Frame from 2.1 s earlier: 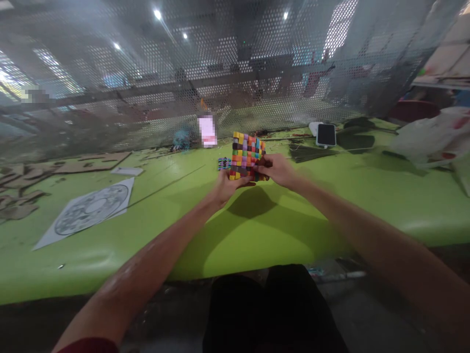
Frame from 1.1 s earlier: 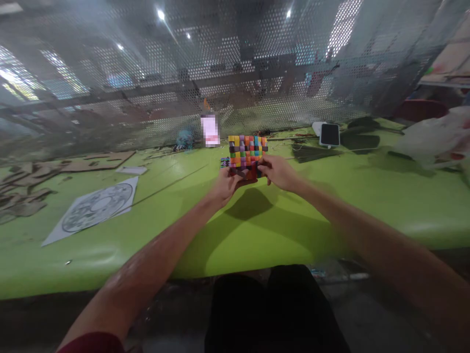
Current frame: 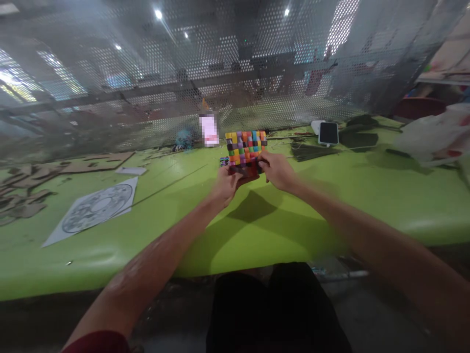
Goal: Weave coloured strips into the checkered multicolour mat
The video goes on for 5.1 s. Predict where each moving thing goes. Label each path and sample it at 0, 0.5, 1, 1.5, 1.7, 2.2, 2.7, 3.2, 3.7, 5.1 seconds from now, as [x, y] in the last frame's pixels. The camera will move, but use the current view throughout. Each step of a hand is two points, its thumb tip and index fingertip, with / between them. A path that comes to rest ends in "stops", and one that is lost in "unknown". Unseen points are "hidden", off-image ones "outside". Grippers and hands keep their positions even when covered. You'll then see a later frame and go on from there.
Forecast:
multicolour checkered woven mat: [246, 155] [246, 155] [249, 150] [249, 151] [250, 148] [249, 149] [249, 151] [249, 153] [247, 153] [254, 175]
left hand: [255, 170]/[251, 166] [257, 169]/[252, 166] [251, 160]/[252, 160] [251, 161]/[254, 162] [252, 159]/[254, 162] [253, 160]/[254, 161] [256, 161]/[255, 159] [256, 163]/[255, 163] [251, 163]/[252, 163] [257, 175]/[255, 172]
right hand: [261, 164]/[261, 168] [260, 163]/[257, 168] [261, 160]/[262, 163] [262, 162]/[263, 166] [264, 161]/[263, 163] [262, 160]/[265, 160] [262, 161]/[263, 162] [263, 162]/[263, 163] [259, 164]/[259, 163] [253, 173]/[248, 173]

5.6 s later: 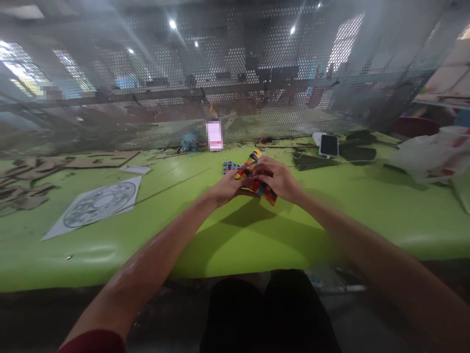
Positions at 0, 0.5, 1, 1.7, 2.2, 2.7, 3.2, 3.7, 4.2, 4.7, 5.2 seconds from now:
multicolour checkered woven mat: [256, 177] [251, 156] [254, 154] [253, 154] [254, 158] [255, 162] [255, 163] [256, 163] [252, 159] [254, 160] [249, 158]
left hand: [258, 177]/[257, 176] [243, 166]/[244, 163] [252, 171]/[253, 166] [256, 171]/[254, 167] [258, 173]/[257, 170] [262, 175]/[261, 172] [263, 177]/[262, 172] [263, 181]/[263, 175] [260, 175]/[256, 171] [261, 174]/[257, 169] [254, 168]/[252, 166]
right hand: [254, 174]/[254, 178] [262, 160]/[265, 170] [265, 160]/[265, 162] [259, 168]/[253, 166] [259, 168]/[261, 170] [259, 170]/[266, 169] [258, 172]/[269, 170] [262, 176]/[269, 175] [259, 173]/[264, 176] [260, 173]/[259, 177] [258, 173]/[249, 172]

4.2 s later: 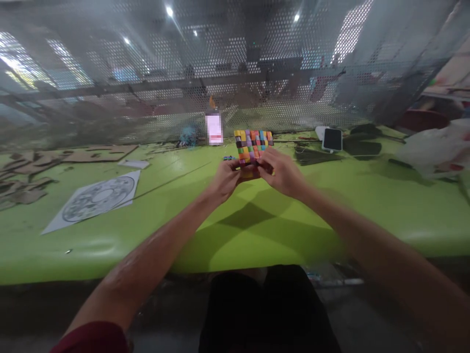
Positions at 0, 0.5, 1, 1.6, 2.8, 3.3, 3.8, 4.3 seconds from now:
left hand: [261, 169]/[258, 165] [262, 169]/[258, 164] [255, 162]/[253, 160] [251, 159]/[248, 154] [247, 159]/[241, 156] [247, 160]/[242, 157] [245, 161]/[241, 157] [251, 168]/[248, 158]
right hand: [260, 168]/[265, 170] [261, 168]/[261, 172] [259, 168]/[250, 167] [263, 158]/[264, 160] [260, 161]/[261, 165] [260, 159]/[261, 160] [262, 161]/[260, 156] [264, 160]/[267, 155]

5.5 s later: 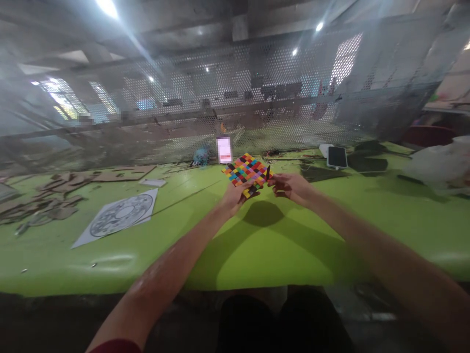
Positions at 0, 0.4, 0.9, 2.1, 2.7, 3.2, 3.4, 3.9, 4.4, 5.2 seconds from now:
multicolour checkered woven mat: [247, 173] [252, 171] [256, 172] [256, 187] [257, 189] [257, 190] [258, 189] [258, 190] [259, 191] [263, 187]
left hand: [254, 180]/[253, 178] [264, 186]/[261, 179] [236, 173]/[235, 158] [254, 182]/[256, 180] [256, 187]/[255, 181] [260, 190]/[260, 184] [259, 186]/[257, 181] [261, 187]/[258, 182] [268, 189]/[265, 182] [269, 193]/[268, 191]
right hand: [271, 178]/[270, 179] [266, 174]/[271, 181] [270, 170]/[278, 177] [269, 176]/[276, 181] [272, 179]/[279, 184] [271, 181]/[276, 186] [270, 179]/[277, 180] [271, 180]/[276, 180] [265, 184]/[274, 184] [269, 186]/[266, 188]

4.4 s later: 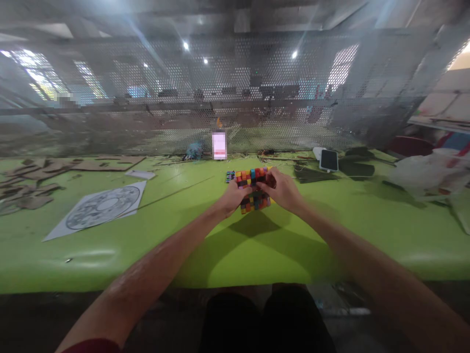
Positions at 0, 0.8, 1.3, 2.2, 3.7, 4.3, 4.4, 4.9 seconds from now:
right hand: [259, 183]/[268, 183] [263, 185]/[260, 187] [264, 179]/[259, 175] [261, 180]/[264, 180] [263, 180]/[264, 174] stops

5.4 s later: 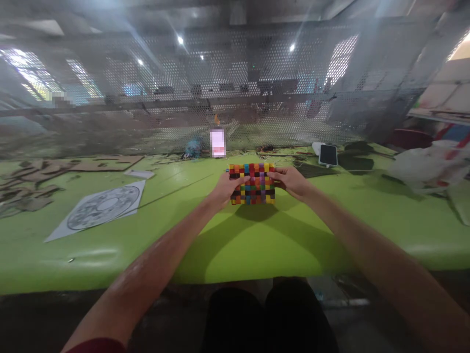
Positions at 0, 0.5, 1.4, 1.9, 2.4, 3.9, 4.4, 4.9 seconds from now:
multicolour checkered woven mat: [253, 183] [258, 175] [259, 163] [257, 166] [258, 166] [241, 165] [247, 158] [269, 174]
left hand: [252, 177]/[248, 175] [256, 184]/[254, 179] [248, 180]/[248, 179] [246, 180]/[245, 179] [246, 180]/[244, 179] [236, 171]/[236, 169] [238, 167]/[242, 161] [251, 178]/[260, 169]
right hand: [264, 174]/[264, 176] [268, 168]/[268, 166] [268, 173]/[270, 169] [265, 176]/[266, 170] [264, 176]/[266, 171] unknown

